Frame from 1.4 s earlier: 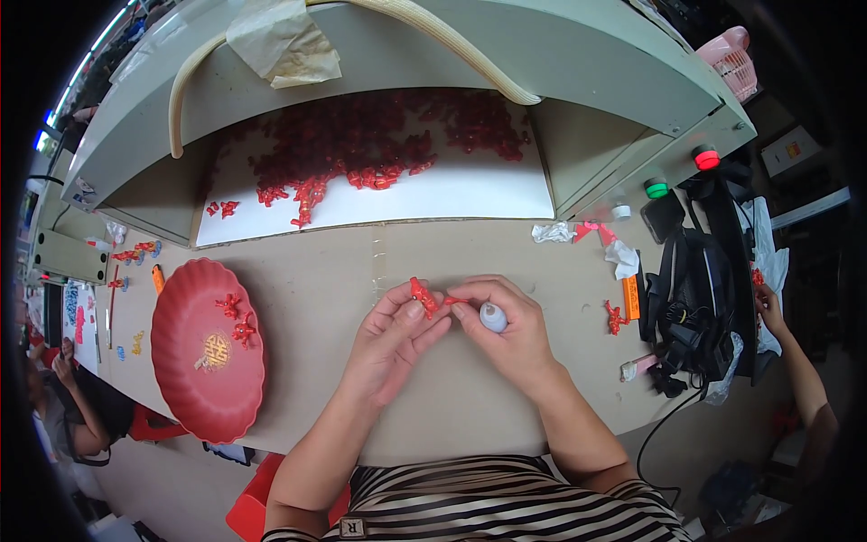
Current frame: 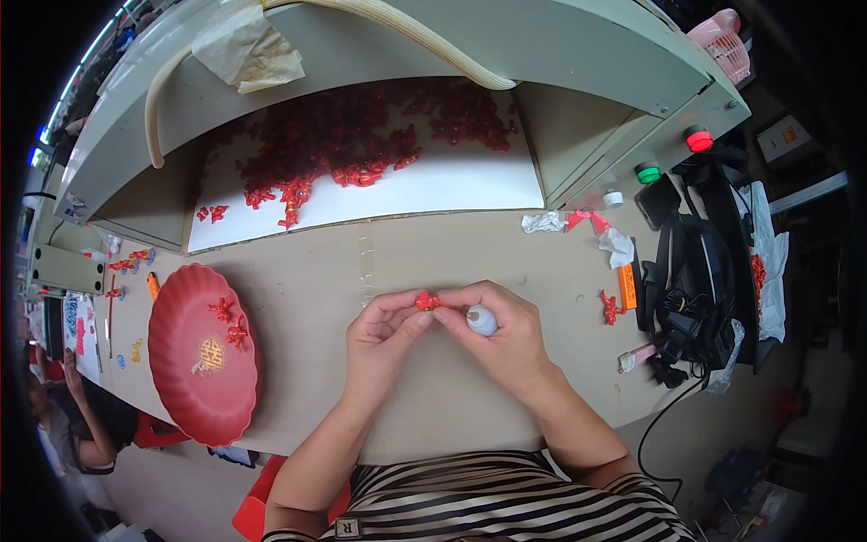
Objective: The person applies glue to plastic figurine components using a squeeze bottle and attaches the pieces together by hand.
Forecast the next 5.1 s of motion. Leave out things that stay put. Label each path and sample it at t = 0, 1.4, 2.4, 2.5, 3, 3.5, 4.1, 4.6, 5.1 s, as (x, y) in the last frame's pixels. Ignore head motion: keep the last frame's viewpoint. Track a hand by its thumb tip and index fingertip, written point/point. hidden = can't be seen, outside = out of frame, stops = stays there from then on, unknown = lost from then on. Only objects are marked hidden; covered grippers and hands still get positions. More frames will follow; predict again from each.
small translucent glue squeeze bottle: (481, 320) (485, 320) (484, 316) (479, 315) (485, 315) (485, 314) (482, 310) (500, 304) (501, 303)
right hand: (446, 313)/(452, 297) (450, 320)/(448, 304) (450, 317)/(447, 303) (447, 317)/(444, 303) (450, 318)/(448, 301) (449, 317)/(446, 303) (450, 314)/(447, 300) (468, 307)/(465, 298) (470, 304)/(468, 295)

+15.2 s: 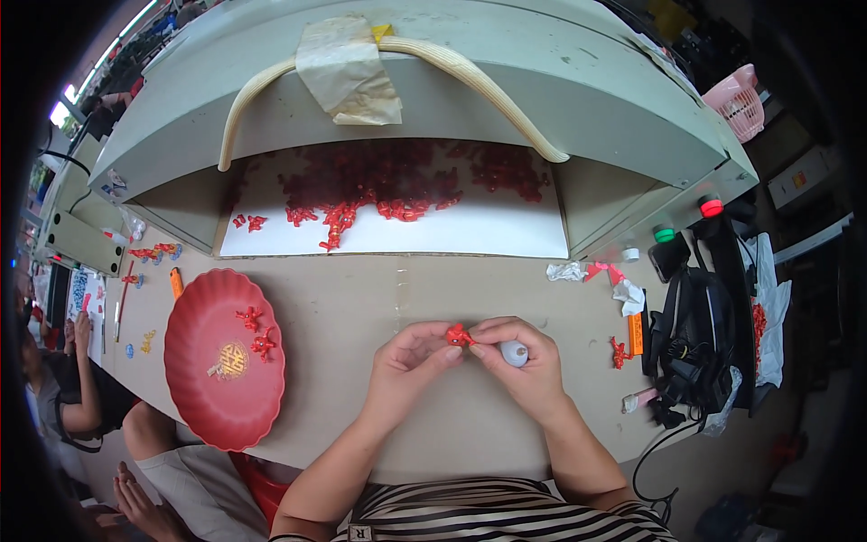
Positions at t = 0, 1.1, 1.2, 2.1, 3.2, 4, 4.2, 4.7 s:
small translucent glue squeeze bottle: (515, 354) (504, 359) (504, 361) (499, 362) (508, 344) (514, 346) (508, 349) (519, 343)

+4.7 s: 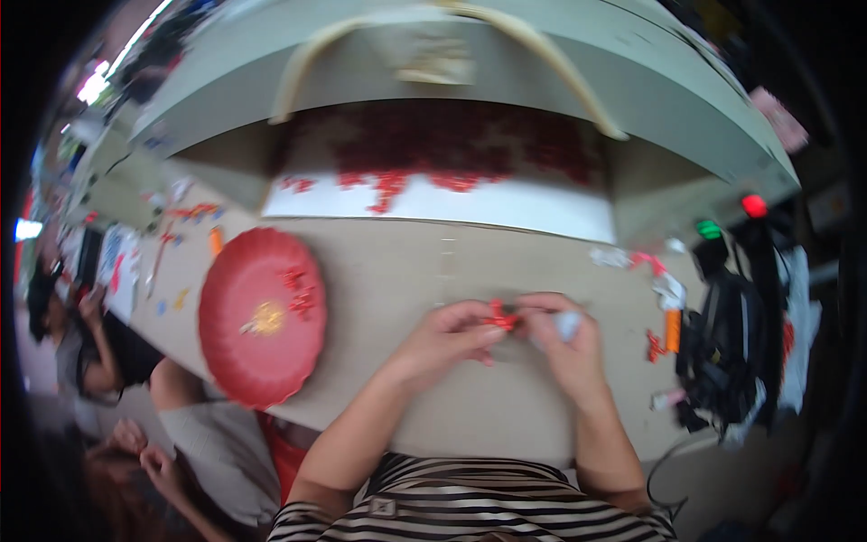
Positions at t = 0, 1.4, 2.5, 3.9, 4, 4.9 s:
red plastic figurine: (501, 318) (484, 304) stops
left hand: (496, 330)/(506, 319) (471, 304)/(493, 307) stops
right hand: (536, 317)/(525, 310) (544, 341)/(571, 317) (536, 342)/(567, 318) unknown

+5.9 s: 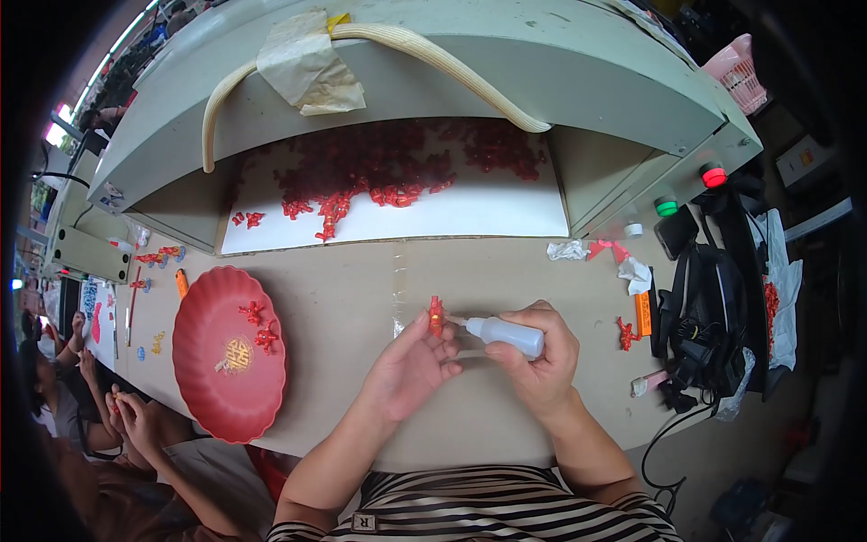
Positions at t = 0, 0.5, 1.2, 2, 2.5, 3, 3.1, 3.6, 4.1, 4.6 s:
small translucent glue squeeze bottle: (508, 336) (531, 306) (540, 261) (501, 325) (495, 324) (515, 300) (514, 275) (518, 212) hidden hidden
red plastic figurine: (436, 316) (435, 310) (414, 295) (429, 311) (429, 310) (418, 307) (404, 300) (378, 294) (402, 281) (401, 277)
left hand: (420, 314)/(444, 321) (419, 311)/(443, 312) (403, 300)/(425, 301) (415, 313)/(437, 314) (415, 310)/(439, 313) (403, 309)/(427, 305) (391, 306)/(413, 299) (364, 302)/(387, 290) (382, 295)/(407, 286) (393, 285)/(412, 279)
right hand: (485, 351)/(512, 320) (515, 317)/(531, 301) (559, 258)/(542, 258) (479, 336)/(508, 308) (472, 338)/(501, 309) (494, 313)/(514, 293) (501, 291)/(518, 274) (496, 216)/(501, 208) (485, 166)/(492, 149) (502, 164)/(502, 145)

